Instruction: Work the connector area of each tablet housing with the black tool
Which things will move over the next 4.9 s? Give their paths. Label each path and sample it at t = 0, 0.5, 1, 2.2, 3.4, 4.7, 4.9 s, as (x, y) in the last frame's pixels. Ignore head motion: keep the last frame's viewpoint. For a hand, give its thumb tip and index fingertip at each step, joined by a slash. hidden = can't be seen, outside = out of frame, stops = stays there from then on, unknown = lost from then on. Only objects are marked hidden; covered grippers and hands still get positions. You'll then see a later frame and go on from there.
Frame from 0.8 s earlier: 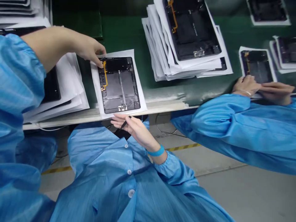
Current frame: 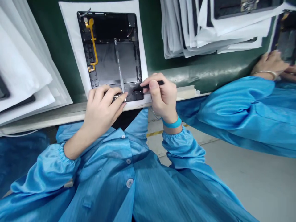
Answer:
black tablet housing on white protective sheet: (111, 57) (117, 55) stops
thin black pry tool: (148, 86) (146, 86) (146, 89) (143, 91) (147, 81) (145, 87) (144, 86)
left hand: (121, 101)/(126, 94) (121, 103)/(132, 94) (120, 103)/(127, 99) (120, 103)/(122, 98) (120, 103)/(124, 97) (120, 103)/(126, 98) (120, 103)/(126, 98)
right hand: (152, 81)/(139, 89) (146, 84)/(139, 90) (150, 82)/(137, 92) (143, 87)/(133, 94) (146, 76)/(139, 87) (140, 85)/(134, 92) (140, 84)/(134, 91)

